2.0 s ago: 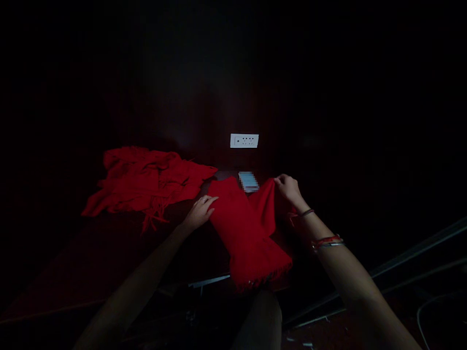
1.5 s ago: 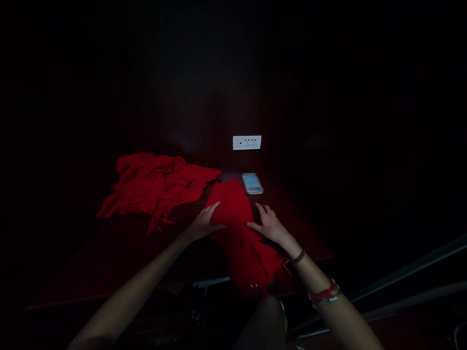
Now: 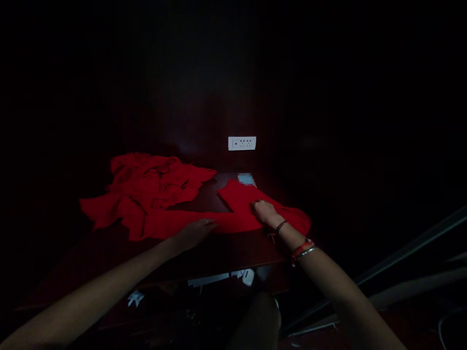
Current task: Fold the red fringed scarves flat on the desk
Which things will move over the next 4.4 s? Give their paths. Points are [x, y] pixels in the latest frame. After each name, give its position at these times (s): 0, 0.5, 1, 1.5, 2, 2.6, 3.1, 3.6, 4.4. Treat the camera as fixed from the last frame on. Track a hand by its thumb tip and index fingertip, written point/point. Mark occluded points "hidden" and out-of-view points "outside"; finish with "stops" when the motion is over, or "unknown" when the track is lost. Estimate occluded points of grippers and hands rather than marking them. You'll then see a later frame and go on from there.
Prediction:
red fringed scarf: [215, 222] [203, 222] [191, 222] [198, 218] [206, 209] [215, 210] [212, 211] [215, 208] [217, 207]
right hand: [252, 210]/[252, 206] [272, 196]/[274, 194] [249, 199]/[245, 197] [258, 211]/[260, 199] unknown

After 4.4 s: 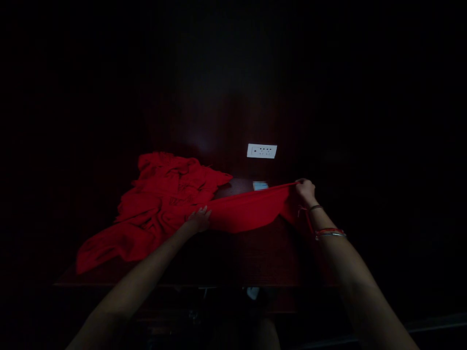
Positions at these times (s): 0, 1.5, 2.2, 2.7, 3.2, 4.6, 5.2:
red fringed scarf: [230, 213] [244, 208] [235, 208] [244, 209] [242, 215] [240, 224] [244, 219]
left hand: [208, 221]/[211, 211] [241, 217]/[235, 203] [246, 212]/[244, 212] [241, 191]/[244, 192] [242, 212]/[244, 213] [221, 231]/[228, 218] [242, 211]/[247, 206]
right hand: [300, 186]/[296, 183] [329, 155]/[323, 152] [263, 223]/[259, 217] [275, 213]/[271, 211] [272, 212]/[270, 209] [274, 213]/[276, 207] [285, 206]/[284, 197]

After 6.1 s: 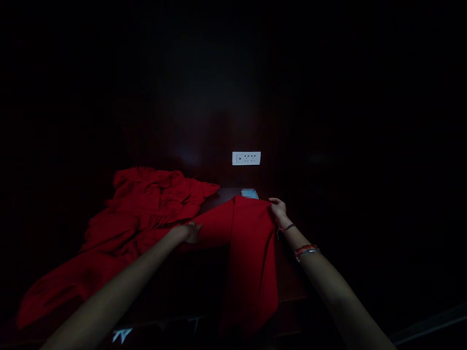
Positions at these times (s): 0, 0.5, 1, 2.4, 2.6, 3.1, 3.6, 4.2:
red fringed scarf: [243, 228] [243, 228] [243, 225] [233, 240] [234, 237] [235, 229] [235, 233] [232, 229]
left hand: [209, 232]/[205, 225] [238, 209]/[236, 202] [242, 205]/[236, 196] [219, 265]/[226, 246] [222, 256]/[225, 239] [231, 250]/[229, 229] [230, 243]/[228, 224] [222, 219]/[220, 212]
right hand: [269, 206]/[268, 198] [266, 218]/[264, 207] [262, 213]/[262, 203] [269, 272]/[264, 289] [257, 252]/[248, 252] [249, 262]/[249, 237] [247, 238]/[250, 225] [245, 240]/[249, 224]

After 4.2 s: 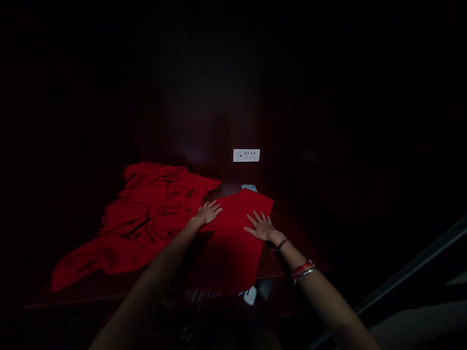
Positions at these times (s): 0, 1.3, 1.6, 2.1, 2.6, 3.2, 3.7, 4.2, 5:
red fringed scarf: [232, 219] [236, 215] [234, 213] [224, 212] [217, 214] [215, 209] [226, 215] [239, 217] [232, 220]
left hand: [223, 210]/[222, 204] [233, 202]/[233, 196] [235, 201]/[235, 195] [180, 207]/[174, 198] [147, 232]/[154, 226] [202, 185]/[199, 176] [194, 198]/[203, 192] [222, 208]/[221, 197] [212, 211]/[218, 209]
right hand: [244, 228]/[247, 215] [232, 216]/[235, 206] [232, 213]/[234, 206] [232, 214]/[234, 206] [226, 212]/[225, 205] [221, 191]/[223, 182] [213, 212]/[216, 189] [290, 192]/[290, 180] [245, 220]/[240, 204]

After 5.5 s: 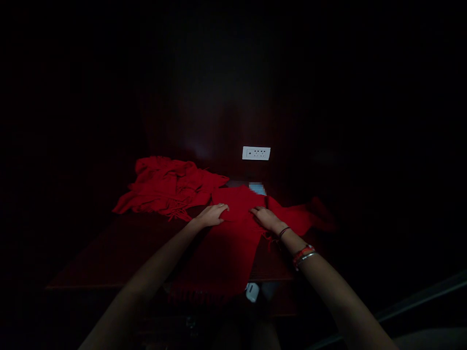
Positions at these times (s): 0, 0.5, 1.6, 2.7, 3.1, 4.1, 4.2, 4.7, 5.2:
red fringed scarf: [241, 219] [243, 218] [242, 216] [241, 217] [243, 217] [227, 219] [225, 217] [227, 216] [229, 213]
left hand: [222, 217]/[229, 211] [224, 217]/[225, 210] [218, 210]/[226, 206] [233, 215]/[235, 206] [231, 214]/[233, 205] [210, 205]/[213, 197] [213, 211]/[216, 199] [217, 219]/[218, 202] [215, 217]/[218, 203]
right hand: [254, 217]/[248, 212] [293, 215]/[287, 214] [272, 204]/[271, 203] [273, 202]/[269, 193] [295, 207]/[277, 200] [233, 220]/[233, 208] [232, 225]/[230, 210] [236, 218]/[231, 215] [249, 218]/[239, 218]

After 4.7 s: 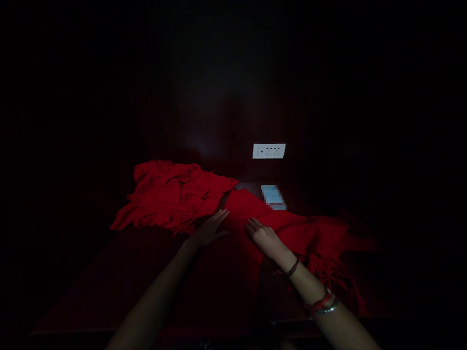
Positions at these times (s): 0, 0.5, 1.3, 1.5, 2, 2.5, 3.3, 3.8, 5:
red fringed scarf: [241, 229] [243, 226] [253, 226] [252, 226] [257, 228] [256, 225] [252, 229] [255, 229] [247, 234]
left hand: [228, 232]/[229, 212] [226, 230]/[229, 213] [247, 212]/[249, 206] [245, 212]/[248, 204] [245, 213]/[247, 204] [248, 216]/[246, 205] [250, 221]/[250, 207] [253, 217]/[254, 205] [227, 223]/[232, 217]
right hand: [251, 233]/[245, 228] [268, 234]/[255, 232] [286, 217]/[290, 217] [288, 219]/[290, 216] [302, 210]/[302, 215] [307, 216]/[307, 215] [268, 237]/[265, 220] [270, 235]/[268, 220] [262, 239]/[260, 221]

